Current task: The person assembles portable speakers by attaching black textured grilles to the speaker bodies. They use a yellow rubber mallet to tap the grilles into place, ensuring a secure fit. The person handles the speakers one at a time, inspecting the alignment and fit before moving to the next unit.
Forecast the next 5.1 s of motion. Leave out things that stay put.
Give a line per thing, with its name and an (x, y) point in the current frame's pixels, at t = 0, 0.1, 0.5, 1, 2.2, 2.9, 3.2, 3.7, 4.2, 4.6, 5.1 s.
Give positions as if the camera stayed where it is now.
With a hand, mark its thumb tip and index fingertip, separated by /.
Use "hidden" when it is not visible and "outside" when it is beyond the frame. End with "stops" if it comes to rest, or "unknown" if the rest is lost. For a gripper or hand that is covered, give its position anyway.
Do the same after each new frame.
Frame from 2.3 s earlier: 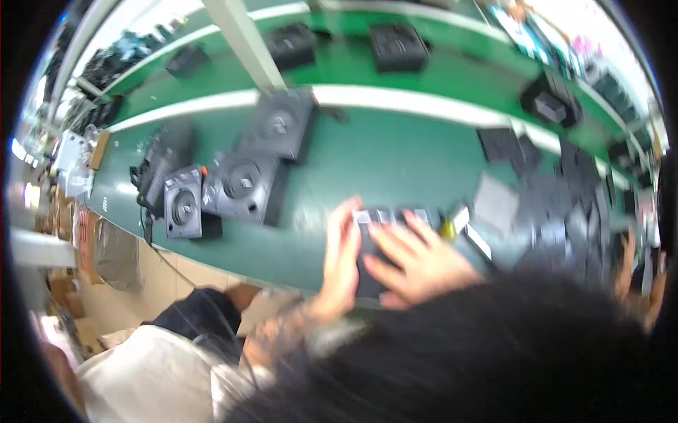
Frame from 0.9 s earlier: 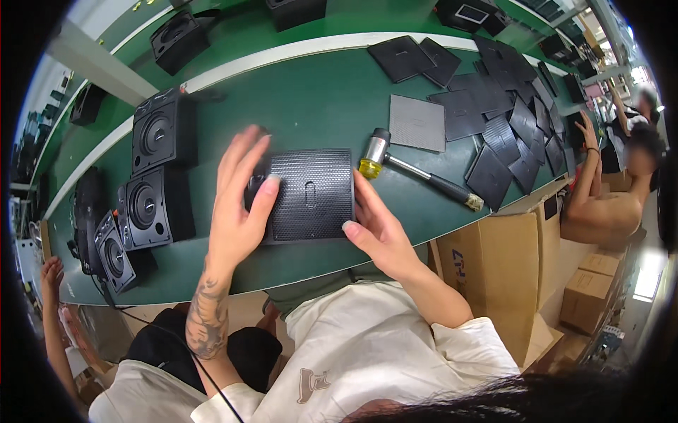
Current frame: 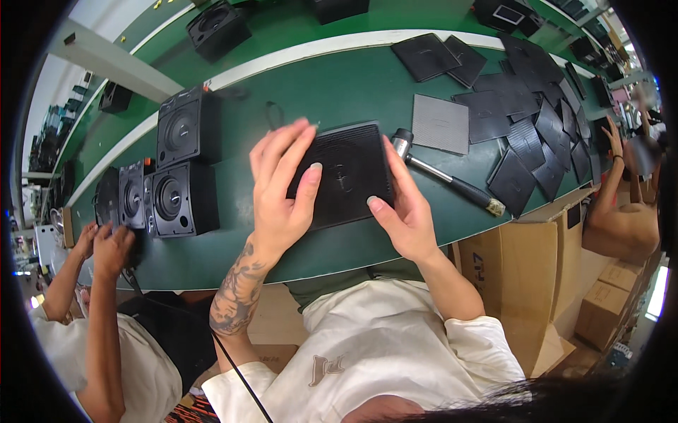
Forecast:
black portable speaker with textured grille: (334, 178) (332, 179) (323, 177) (335, 182) (334, 177) (327, 174) (328, 169) (339, 173) (320, 182) (324, 181) (321, 174)
left hand: (316, 170)/(303, 129) (308, 175)/(260, 117) (316, 210)/(263, 150) (329, 231)/(256, 171) (331, 212)/(278, 162) (325, 205)/(292, 166) (325, 202)/(291, 163) (348, 214)/(323, 176) (317, 216)/(288, 171) (323, 221)/(275, 160) (319, 211)/(302, 172)
right hand: (374, 201)/(386, 144) (374, 201)/(385, 146) (358, 199)/(375, 149) (366, 213)/(388, 148) (355, 200)/(385, 141) (357, 203)/(348, 156) (364, 186)/(353, 143) (380, 188)/(380, 176) (365, 214)/(354, 153) (351, 204)/(350, 159) (346, 203)/(346, 173)

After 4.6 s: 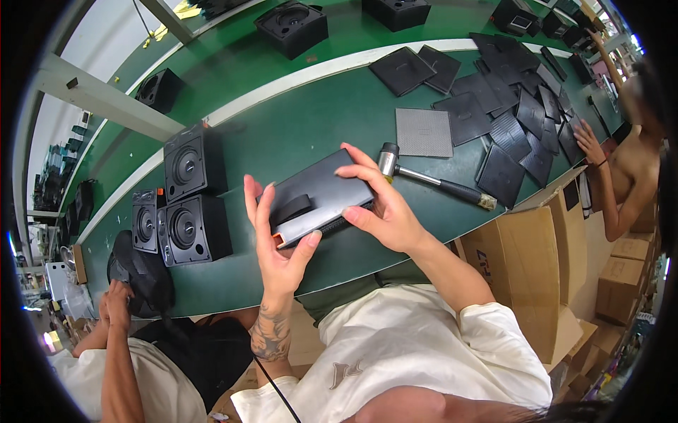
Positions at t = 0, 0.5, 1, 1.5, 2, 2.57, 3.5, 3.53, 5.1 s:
yellow-tipped rubber mallet: (427, 180) (427, 180) (427, 180) (421, 174) (412, 209) (418, 200) (406, 211) (403, 211) (338, 100)
left hand: (320, 234)/(270, 184) (317, 226)/(297, 192) (305, 217)/(295, 192) (308, 225)/(302, 201) (308, 227)/(302, 203) (309, 225)/(305, 204) (309, 224)/(306, 204) (308, 223)/(304, 203) (281, 169)/(277, 152)
right hand: (344, 216)/(338, 175) (340, 216)/(337, 188) (339, 208)/(334, 177) (422, 190)/(417, 162) (431, 217)/(403, 192) (437, 208)/(400, 181) (427, 217)/(395, 195) (426, 217)/(395, 195) (350, 96)/(351, 99)

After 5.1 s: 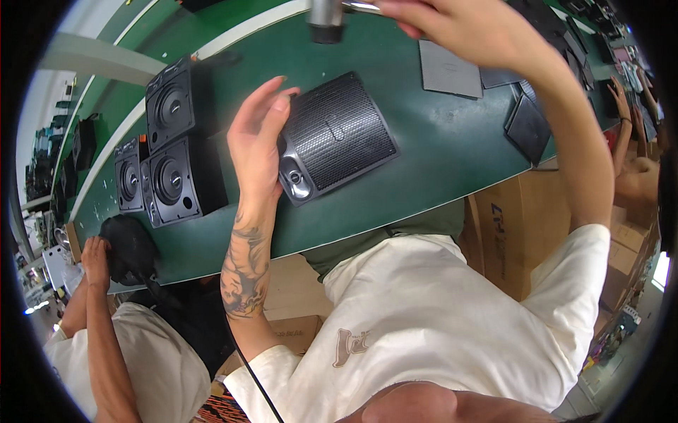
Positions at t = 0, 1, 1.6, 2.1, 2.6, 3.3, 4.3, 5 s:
black portable speaker with textured grille: (332, 135) (343, 128) (328, 133) (333, 145) (339, 120) (341, 121) (331, 112) (324, 115)
yellow-tipped rubber mallet: (373, 7) (451, 104) stops
left hand: (286, 99)/(282, 80) (339, 113)/(340, 75) (282, 141)/(235, 107) (341, 193)/(251, 133) (332, 166)/(244, 114) (335, 160)/(251, 105) (313, 149)/(277, 98) (313, 164)/(274, 97)
right hand: (386, 9)/(382, 17) (365, 155)/(370, 92) (368, 149)/(373, 90) (378, 178)/(384, 100) (366, 149)/(389, 78) (369, 143)/(389, 78) (361, 148)/(359, 78) (358, 159)/(351, 104)

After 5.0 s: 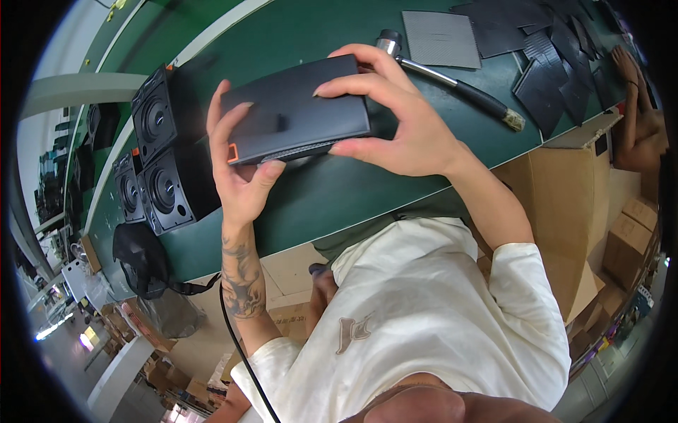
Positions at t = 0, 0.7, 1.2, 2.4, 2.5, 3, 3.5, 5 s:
black portable speaker with textured grille: (297, 112) (307, 104) (302, 93) (287, 91) (293, 93) (305, 112) (313, 107) (314, 107)
yellow-tipped rubber mallet: (445, 80) (445, 80) (445, 80) (445, 80) (445, 80) (445, 80) (426, 75) (401, 125)
left hand: (292, 165)/(245, 101) (313, 160)/(269, 109) (320, 139)/(268, 102) (285, 133)/(234, 93) (292, 140)/(240, 93) (294, 144)/(253, 104) (265, 77)/(263, 74) (269, 73)/(267, 54)
right hand: (340, 153)/(322, 97) (324, 140)/(345, 45) unknown

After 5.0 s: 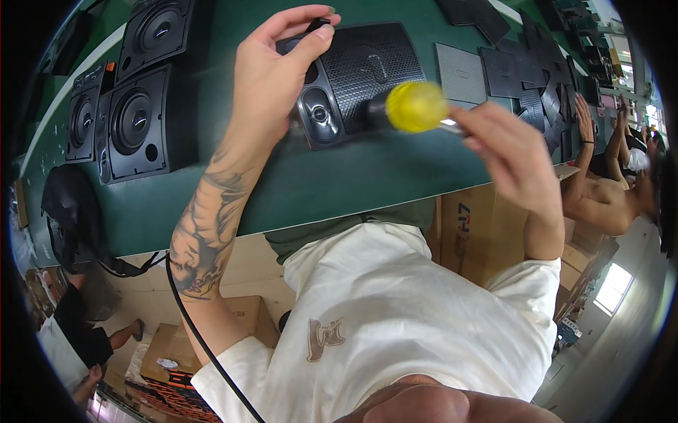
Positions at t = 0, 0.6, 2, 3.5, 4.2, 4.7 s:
black portable speaker with textured grille: (355, 82) (364, 84) (355, 85) (421, 67) hidden outside
yellow-tipped rubber mallet: (458, 127) (448, 122) (473, 46) (468, 144) stops
left hand: (331, 30)/(327, 13) (323, 30)/(319, 11) (303, 34)/(299, 18) (393, 111)/(411, 14) (285, 271)/(296, 213) (220, 268)/(228, 258)
right hand: (470, 140)/(452, 108) (466, 143)/(452, 109) (498, 73)/(487, 47) (468, 187)/(481, 160) (489, 44)/outside outside

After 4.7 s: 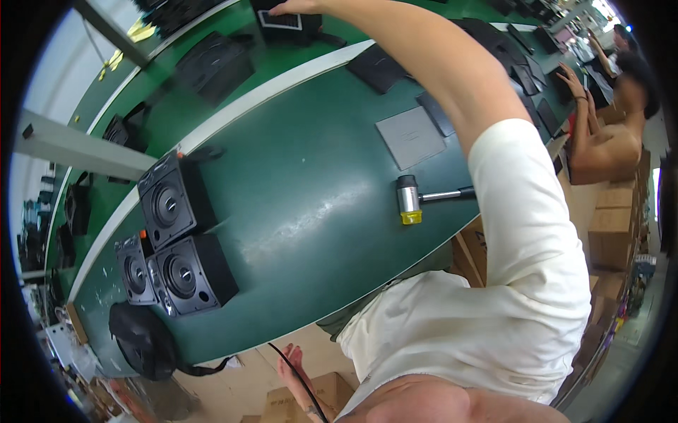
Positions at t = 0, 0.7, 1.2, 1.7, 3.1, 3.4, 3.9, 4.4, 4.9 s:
black portable speaker with textured grille: (288, 18) outside stops
yellow-tipped rubber mallet: (443, 196) (443, 196) (416, 185) (384, 188) (374, 185) (375, 186) (361, 199) (404, 188) (408, 198)
black speaker body without grille: (125, 132) (125, 132) (125, 132) (125, 132) (125, 132) (125, 132) (125, 132) (125, 132) (177, 100)
left hand: (285, 358)/(291, 348) (154, 359)/(135, 362) (142, 362)/(134, 358) (151, 370)/(139, 368) (245, 369)/(249, 362) (237, 411)/(235, 397) (258, 397)/(246, 392) (156, 174)/(156, 157) (192, 62)/(164, 61)
right hand: (273, 11)/outside (464, 173)/(443, 152) (437, 183)/(428, 175) (401, 188)/(395, 179) (394, 188)/(382, 176) (395, 188)/(383, 176) (383, 207)/(370, 191) (426, 192)/(416, 179) (427, 201)/(422, 186)

